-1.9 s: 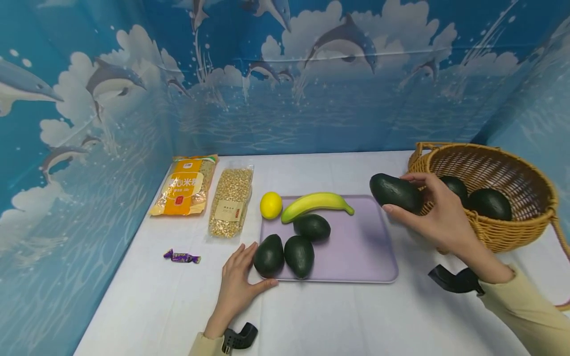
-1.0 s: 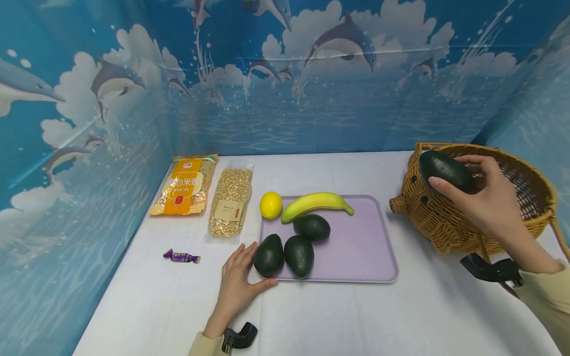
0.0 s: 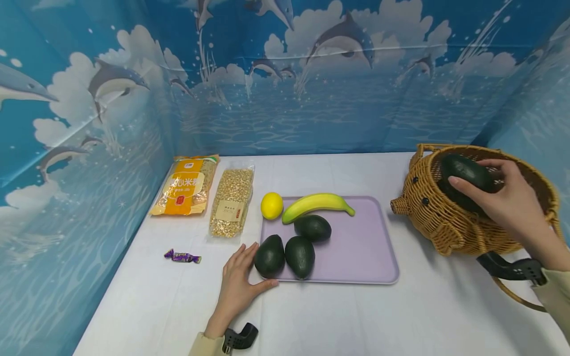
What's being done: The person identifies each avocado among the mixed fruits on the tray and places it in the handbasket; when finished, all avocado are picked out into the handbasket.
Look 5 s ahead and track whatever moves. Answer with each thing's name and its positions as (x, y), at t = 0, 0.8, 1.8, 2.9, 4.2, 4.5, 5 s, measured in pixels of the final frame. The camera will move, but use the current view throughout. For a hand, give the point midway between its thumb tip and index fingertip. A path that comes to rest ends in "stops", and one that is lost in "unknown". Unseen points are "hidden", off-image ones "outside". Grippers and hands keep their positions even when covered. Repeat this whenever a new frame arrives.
dark green avocado: (467, 174) (477, 179) hidden hidden hidden hidden hidden
dark green avocado: (313, 228) (313, 228) (313, 228) (313, 228) (316, 225) (322, 224) (335, 221)
right hand: (480, 172) (492, 178) (449, 193) (323, 224) (323, 222) (329, 222) (341, 218)

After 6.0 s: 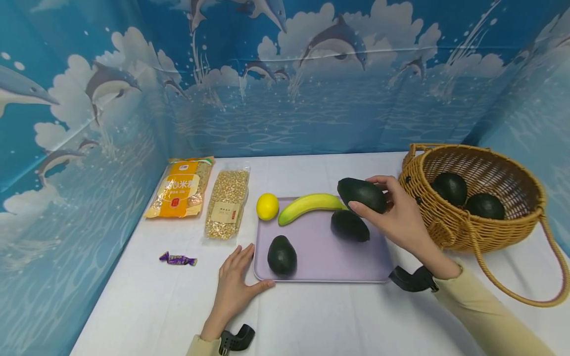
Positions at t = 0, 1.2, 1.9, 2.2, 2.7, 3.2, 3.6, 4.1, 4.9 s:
dark green avocado: (362, 195) (448, 164) (465, 166) (465, 166) (466, 173) (465, 176) (463, 180) hidden hidden
right hand: (370, 194) (459, 162) (478, 163) (480, 164) (479, 168) (477, 172) (478, 175) (467, 180) (383, 215)

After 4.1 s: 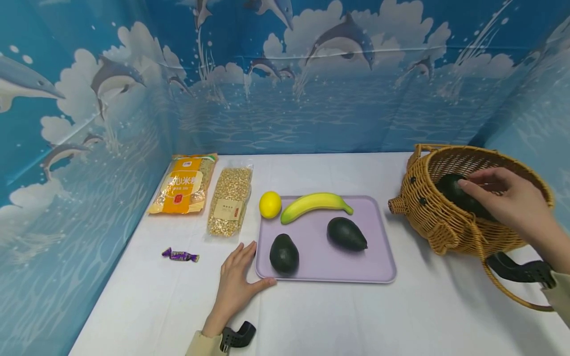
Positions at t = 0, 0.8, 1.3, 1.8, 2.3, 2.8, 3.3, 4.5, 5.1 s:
dark green avocado: (346, 233) (346, 233) (346, 233) (346, 233) (349, 234) (350, 237) (355, 230) (390, 201) (423, 184)
right hand: (474, 183) (387, 216) (350, 229) (347, 230) (350, 233) (351, 235) (355, 229) (393, 199) (427, 183)

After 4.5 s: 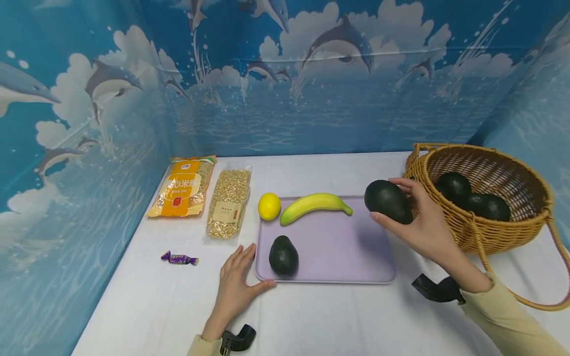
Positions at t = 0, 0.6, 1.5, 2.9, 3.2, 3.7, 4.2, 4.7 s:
dark green avocado: (387, 202) (420, 185) (452, 175) (465, 178) (468, 178) hidden hidden hidden
right hand: (391, 199) (425, 183) (459, 172) (472, 168) (475, 168) (470, 174) (412, 204) (343, 230)

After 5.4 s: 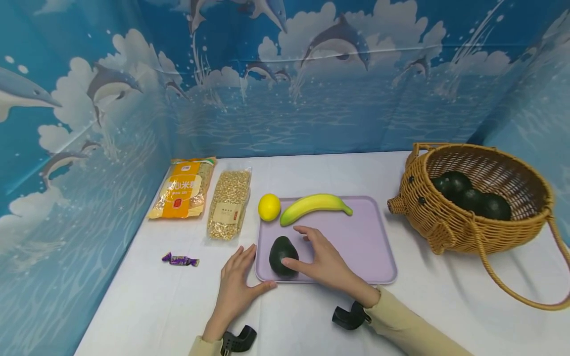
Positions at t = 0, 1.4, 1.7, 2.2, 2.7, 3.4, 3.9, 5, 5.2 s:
dark green avocado: (283, 257) (283, 255) (286, 254) (298, 241) (317, 223) (368, 193) (399, 183) (467, 171) (470, 172)
right hand: (298, 245) (286, 253) (290, 250) (302, 238) (323, 221) (376, 193) (407, 180) (474, 165) (479, 167)

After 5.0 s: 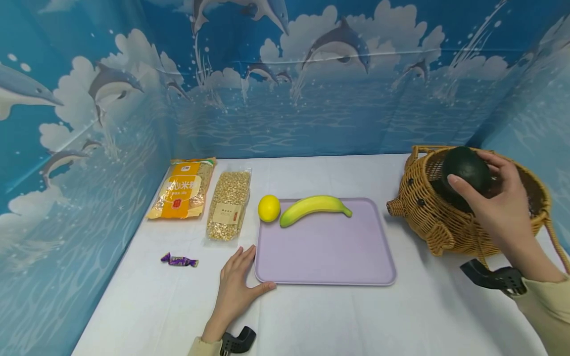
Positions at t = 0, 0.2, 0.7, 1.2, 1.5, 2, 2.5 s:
right hand: (473, 167) (478, 169) (479, 171) (480, 171) (482, 170) (486, 169) unknown

